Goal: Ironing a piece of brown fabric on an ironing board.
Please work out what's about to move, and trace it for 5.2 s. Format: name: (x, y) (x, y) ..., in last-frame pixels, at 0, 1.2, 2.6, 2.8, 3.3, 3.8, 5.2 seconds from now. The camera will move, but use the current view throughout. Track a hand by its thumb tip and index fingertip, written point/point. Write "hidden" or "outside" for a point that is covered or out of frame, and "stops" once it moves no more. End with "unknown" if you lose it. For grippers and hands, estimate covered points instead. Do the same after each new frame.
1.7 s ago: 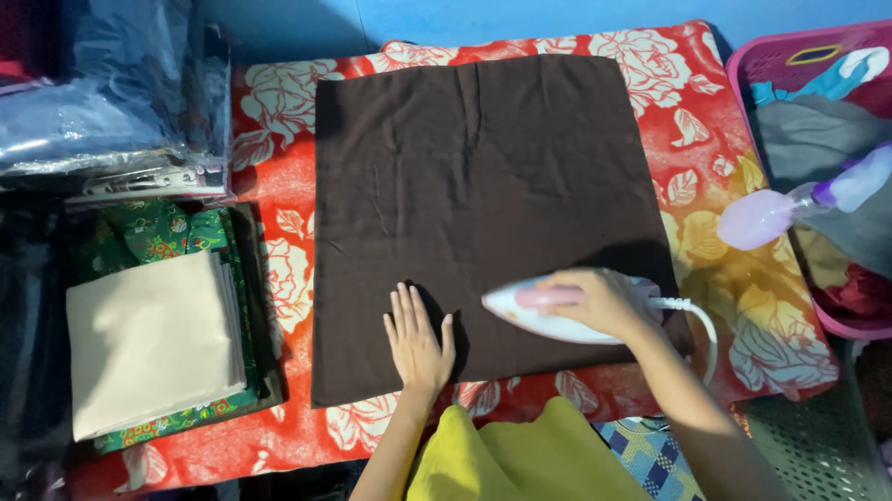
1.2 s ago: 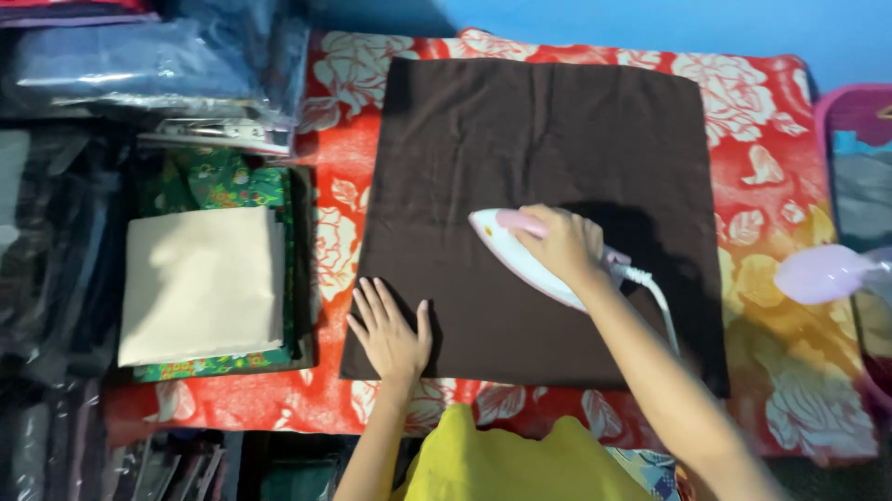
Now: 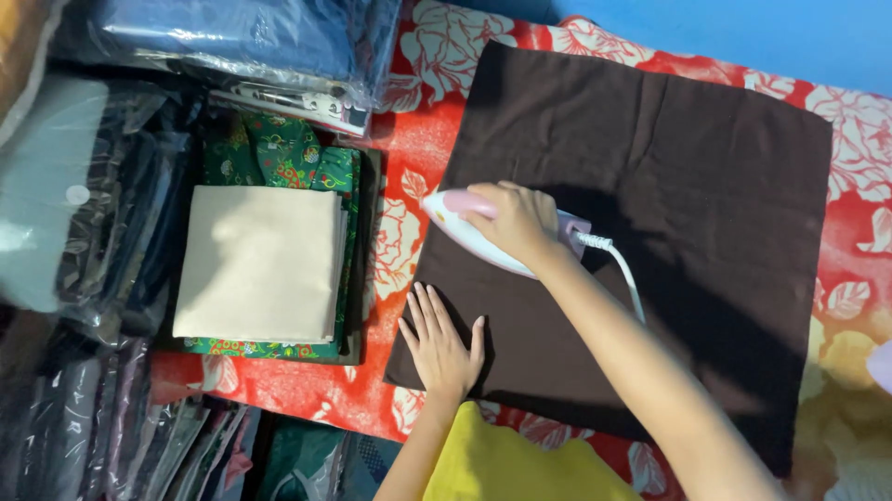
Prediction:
white and pink iron: (502, 234) (510, 231) (654, 331) (655, 314) (582, 309) (509, 320) (674, 390)
left hand: (484, 319)/(431, 287) (475, 319)/(427, 289) (520, 335)/(481, 286) (523, 329)/(488, 284) (439, 313)/(405, 280) (411, 320)/(391, 288) (505, 308)/(479, 270)
right hand: (470, 223)/(468, 199) (472, 221)/(474, 194) (626, 324)/(613, 286) (626, 291)/(626, 255) (550, 294)/(550, 262) (474, 314)/(466, 282) (651, 397)/(634, 355)

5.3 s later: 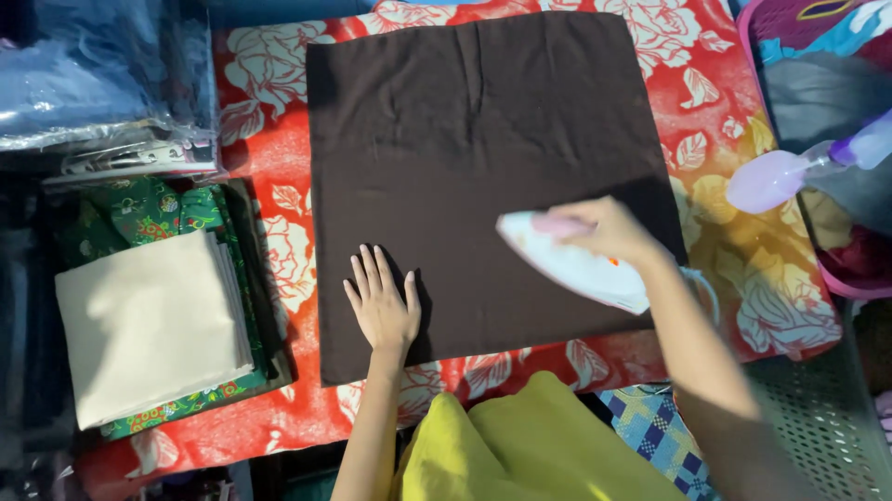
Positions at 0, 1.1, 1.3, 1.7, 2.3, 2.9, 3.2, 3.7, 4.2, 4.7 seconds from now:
white and pink iron: (583, 260) (646, 201) (611, 226) (568, 269) (576, 237) (592, 267) (735, 267) (777, 245) stops
dark brown fabric: (488, 191) (488, 191) (488, 191) (488, 191) (488, 191) (488, 191) (488, 191) (506, 184) (499, 176) (520, 215)
left hand: (412, 273)/(377, 249) (414, 273)/(378, 249) (411, 273)/(378, 249) (386, 280)/(351, 255) (375, 287)/(341, 262) (372, 286)/(338, 262) (371, 287)/(337, 264) (350, 303)/(317, 309) (336, 310)/(322, 316) (291, 350)/(307, 331)
right hand: (559, 252)/(553, 223) (629, 169)/(636, 154) (579, 207)/(580, 182) (526, 248)/(525, 221) (544, 196)/(554, 175) (564, 240)/(575, 214) (717, 226)/(729, 203) (677, 301)/(713, 291) (680, 278)/(701, 293) (837, 294)/(852, 282)

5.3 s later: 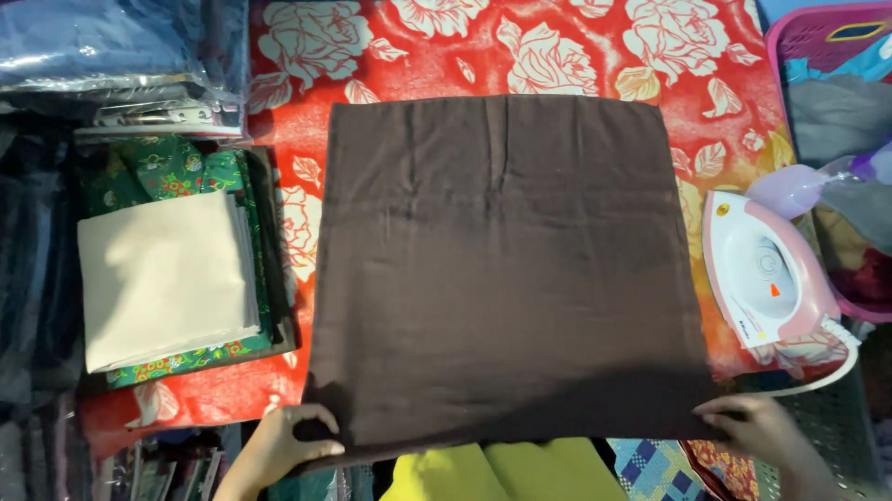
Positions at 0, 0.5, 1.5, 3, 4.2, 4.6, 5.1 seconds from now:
white and pink iron: (764, 270) (764, 270) (566, 316) (587, 293) (447, 240) (432, 143) (450, 257)
dark brown fabric: (505, 267) (489, 251) stops
left hand: (342, 449)/(334, 437) (341, 456)/(334, 451) (469, 283)/(443, 250) (466, 286)/(430, 252) (364, 301)/(318, 285) (360, 307)/(312, 288) (358, 312)/(310, 291)
right hand: (709, 417)/(697, 413) (719, 391)/(720, 388) (545, 316)/(541, 296) (563, 299)/(558, 275) (447, 280)/(442, 259) (426, 124)/(422, 102) (470, 252)/(472, 225)

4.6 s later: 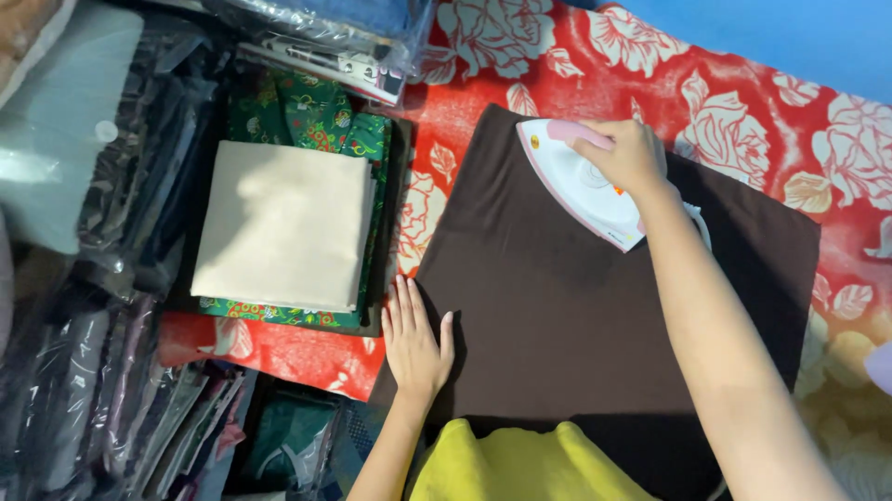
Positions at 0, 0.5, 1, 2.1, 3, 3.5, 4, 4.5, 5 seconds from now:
white and pink iron: (592, 182) (587, 312) (569, 331) (493, 272) (526, 284) (516, 235) (505, 213) (530, 174) (539, 168)
left hand: (451, 317)/(409, 283) (447, 322)/(409, 286) (436, 323)/(399, 287) (447, 362)/(428, 303) (450, 355)/(432, 300) (485, 297)/(460, 250) (477, 296)/(451, 248) (472, 291)/(453, 248) (484, 293)/(466, 243)
right hand: (575, 150)/(580, 127) (586, 303)/(593, 273) (555, 316)/(553, 286) (465, 254)/(476, 228) (508, 269)/(511, 237) (502, 213)/(506, 188) (484, 190)/(491, 166) (510, 148)/(521, 124) (520, 141)/(531, 112)

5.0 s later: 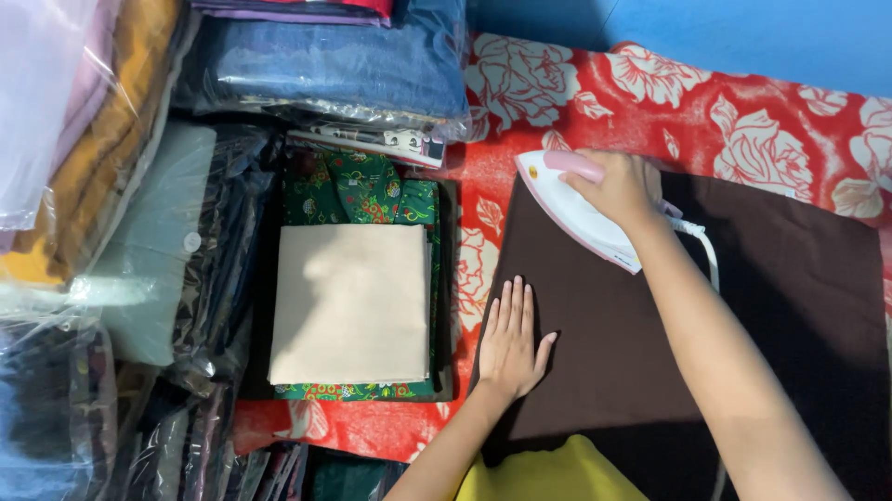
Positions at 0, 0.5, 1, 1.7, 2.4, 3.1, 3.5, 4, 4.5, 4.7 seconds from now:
white and pink iron: (591, 207) (620, 218) (624, 248) (654, 300) (737, 344) (750, 297) (752, 293) (741, 278) (724, 298) (726, 274)
left hand: (556, 337)/(529, 288) (554, 335)/(526, 287) (554, 336)/(523, 286) (552, 340)/(524, 284) (566, 337)/(530, 282) (597, 331)/(534, 291) (596, 327)/(534, 285) stops
right hand: (570, 184)/(576, 156) (604, 192)/(611, 168) (606, 234)/(610, 203) (636, 274)/(634, 256) (696, 330)/(715, 315) (708, 277)/(721, 262) (705, 278)/(714, 259) (702, 247)/(704, 234) (689, 271)/(680, 251) (690, 243)/(691, 231)

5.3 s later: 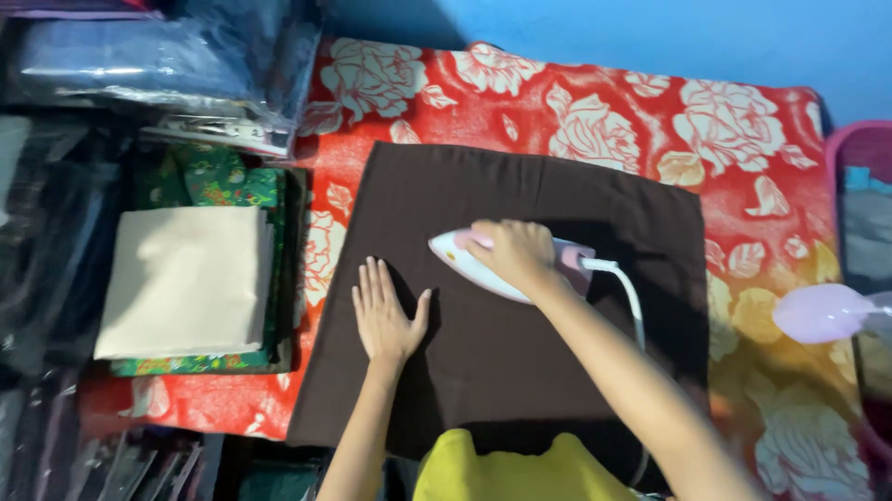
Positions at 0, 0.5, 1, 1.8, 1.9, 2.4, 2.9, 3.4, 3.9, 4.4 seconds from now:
white and pink iron: (510, 266) (645, 275) (648, 314) (671, 234) (671, 225) (656, 226) (654, 213) (671, 242) (660, 256) (598, 248)
right hand: (466, 247)/(473, 235) (611, 238)/(621, 224) (614, 297)/(616, 273) (639, 203)/(647, 188) (638, 189)/(650, 178) (626, 188)/(637, 175) (628, 170)/(642, 163) (649, 199)/(662, 192) (634, 214)/(646, 201) (562, 235)/(567, 209)

